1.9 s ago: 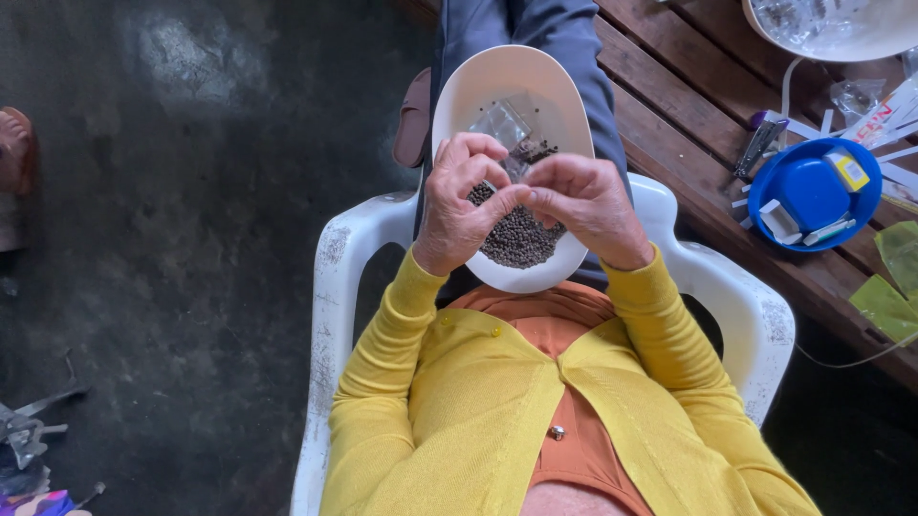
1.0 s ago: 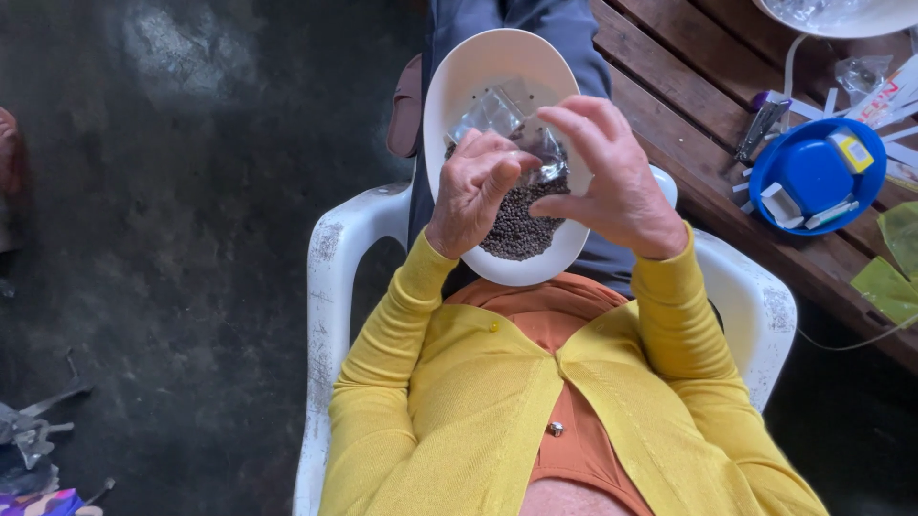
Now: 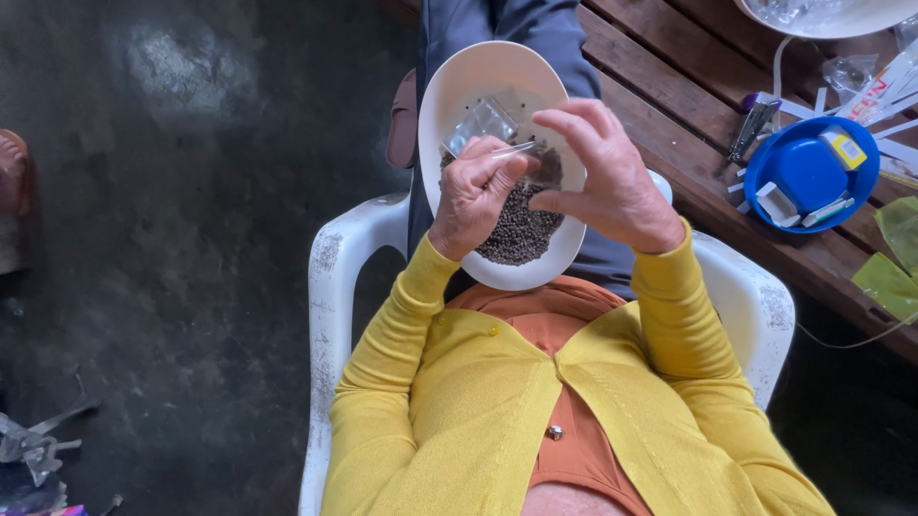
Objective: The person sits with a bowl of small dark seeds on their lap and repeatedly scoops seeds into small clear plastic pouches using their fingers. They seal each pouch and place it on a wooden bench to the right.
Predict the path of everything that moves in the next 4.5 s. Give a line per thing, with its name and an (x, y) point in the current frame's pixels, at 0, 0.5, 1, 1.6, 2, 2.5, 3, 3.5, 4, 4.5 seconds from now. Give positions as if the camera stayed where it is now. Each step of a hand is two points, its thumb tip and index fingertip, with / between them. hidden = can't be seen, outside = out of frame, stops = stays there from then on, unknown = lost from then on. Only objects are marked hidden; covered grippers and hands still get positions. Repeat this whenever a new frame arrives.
small clear plastic pouch: (534, 161) (531, 145) (527, 160) (534, 162) (528, 158) (545, 160) (561, 153) (555, 174) (547, 183) (545, 178)
left hand: (522, 160)/(539, 168) (540, 163)/(551, 156) (530, 163)/(535, 172) (519, 162)/(535, 155) (546, 189)/(546, 170) (529, 165)/(538, 154) (540, 190)/(537, 183) (529, 193)/(520, 198) (528, 167)/(527, 174) (531, 158)/(544, 152)
right hand: (528, 197)/(532, 117) (532, 175)/(528, 121) (519, 187)/(527, 148) (527, 202)/(535, 111) (529, 179)/(526, 150) (543, 172)/(535, 150) (553, 171)/(551, 138) (542, 199)/(534, 159) (536, 209)/(526, 168) (536, 206)/(529, 165)

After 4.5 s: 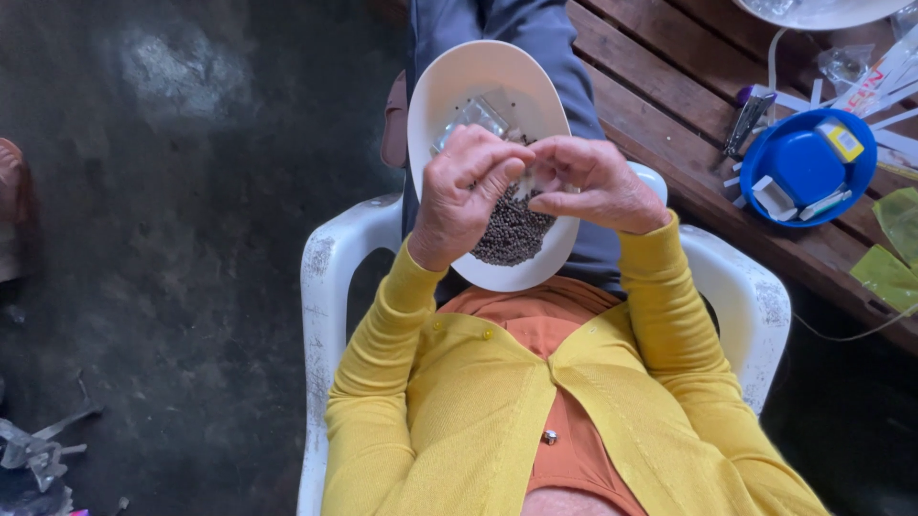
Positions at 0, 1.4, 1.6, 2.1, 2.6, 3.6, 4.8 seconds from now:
small clear plastic pouch: (536, 178) (541, 184) (531, 189) (544, 179) (558, 171) (535, 192) (555, 175)
left hand: (520, 158)/(534, 152) (507, 181)/(502, 189) (516, 169)/(522, 174) (519, 159)/(522, 154) (529, 202)/(520, 201) (530, 174)/(534, 174) (524, 184)/(501, 189)
right hand: (529, 206)/(520, 164) (525, 210)/(515, 168) (521, 217)/(509, 174) (535, 204)/(526, 161) (542, 197)/(533, 155) (521, 219)/(513, 183) (536, 202)/(528, 159)

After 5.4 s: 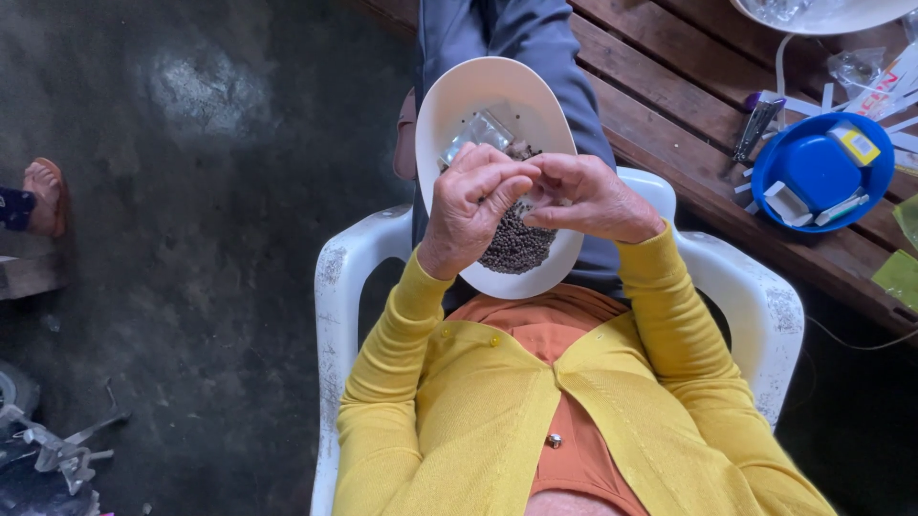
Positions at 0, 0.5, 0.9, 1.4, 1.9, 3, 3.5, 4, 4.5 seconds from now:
small clear plastic pouch: (535, 199) (549, 183) (546, 186) (543, 191) (539, 197) (548, 186) (541, 195) (539, 194) (550, 183)
left hand: (526, 174)/(537, 169) (512, 227)/(501, 196) (514, 204)/(499, 204) (510, 206)/(501, 208) (529, 177)/(536, 175) (520, 194)/(508, 200) (507, 182)/(509, 189) (529, 173)/(541, 168) (517, 224)/(507, 198)
right hand: (523, 222)/(514, 186) (536, 207)/(524, 166) (533, 209)/(521, 169) (530, 214)/(518, 174) (524, 221)/(512, 184) (535, 211)/(524, 169) (527, 217)/(515, 177) (525, 222)/(513, 184) (538, 206)/(526, 167)

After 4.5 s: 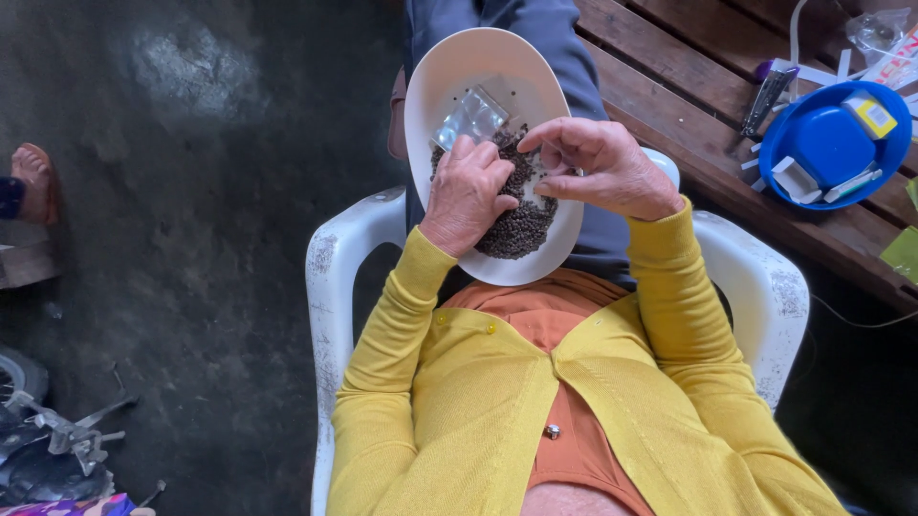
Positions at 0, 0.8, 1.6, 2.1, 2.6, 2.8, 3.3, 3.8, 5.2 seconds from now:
small clear plastic pouch: (548, 163) (535, 173) (553, 159) (559, 156) (551, 163) (546, 172) (540, 168) (541, 171) (530, 172)
left hand: (515, 206)/(503, 178) (505, 158)/(489, 177) (510, 172)/(515, 169) (558, 188)/(552, 180) (513, 183)/(504, 192) (504, 177)/(500, 180) (524, 156)/(523, 129) (531, 146)/(537, 146) (521, 153)/(521, 151)
right hand: (535, 188)/(522, 147) (527, 199)/(512, 154) (540, 185)/(527, 141) (544, 180)/(530, 135) (535, 187)/(522, 143) (531, 197)/(517, 153) (522, 186)/(512, 145) (532, 178)/(523, 136) (540, 161)/(535, 153)

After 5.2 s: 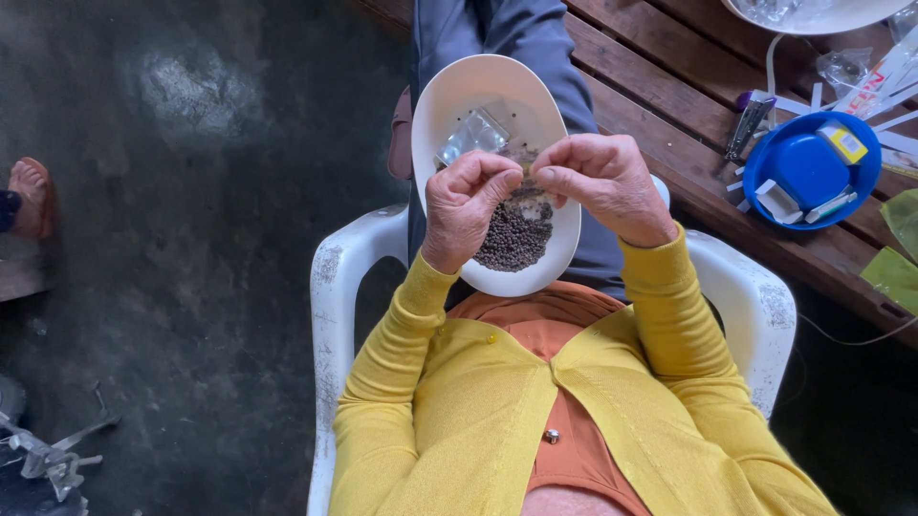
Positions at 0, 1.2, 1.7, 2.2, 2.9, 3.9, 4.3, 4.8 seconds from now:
left hand: (521, 169)/(521, 167) (529, 193)/(526, 176) (528, 190)/(524, 178) (528, 196)/(521, 178) (529, 188)/(524, 176) (521, 182)/(521, 175) (517, 178)/(517, 175) (514, 174)/(520, 172)

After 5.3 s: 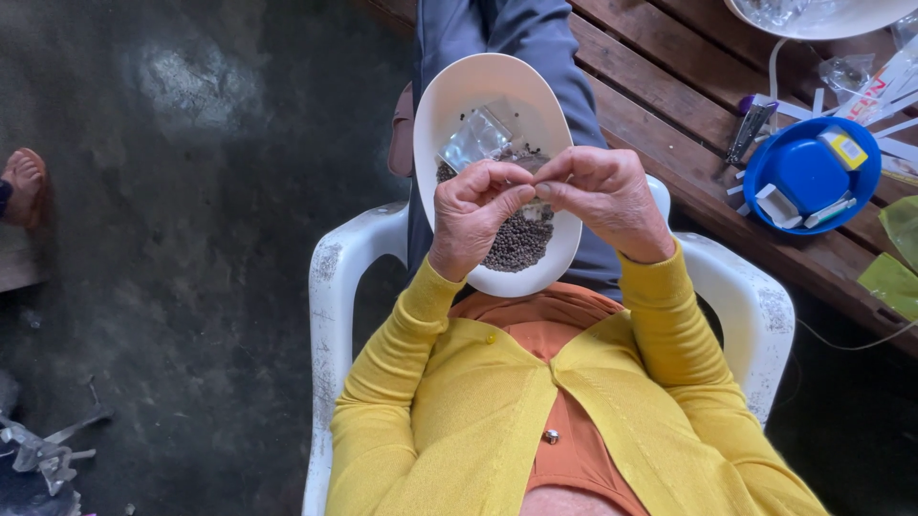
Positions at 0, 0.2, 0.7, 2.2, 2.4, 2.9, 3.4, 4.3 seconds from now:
left hand: (537, 187)/(532, 175) (539, 189)/(530, 172) (532, 179)/(526, 169) (527, 193)/(524, 187) (528, 194)/(526, 188) (516, 185)/(514, 193) (522, 168)/(525, 166) (512, 167)/(512, 171)
right hand: (535, 189)/(530, 179) (536, 191)/(532, 179) (538, 187)/(535, 173) (540, 190)/(538, 185) (534, 189)/(534, 186) (529, 187)/(533, 187) (545, 172)/(546, 175) (537, 174)/(537, 167)

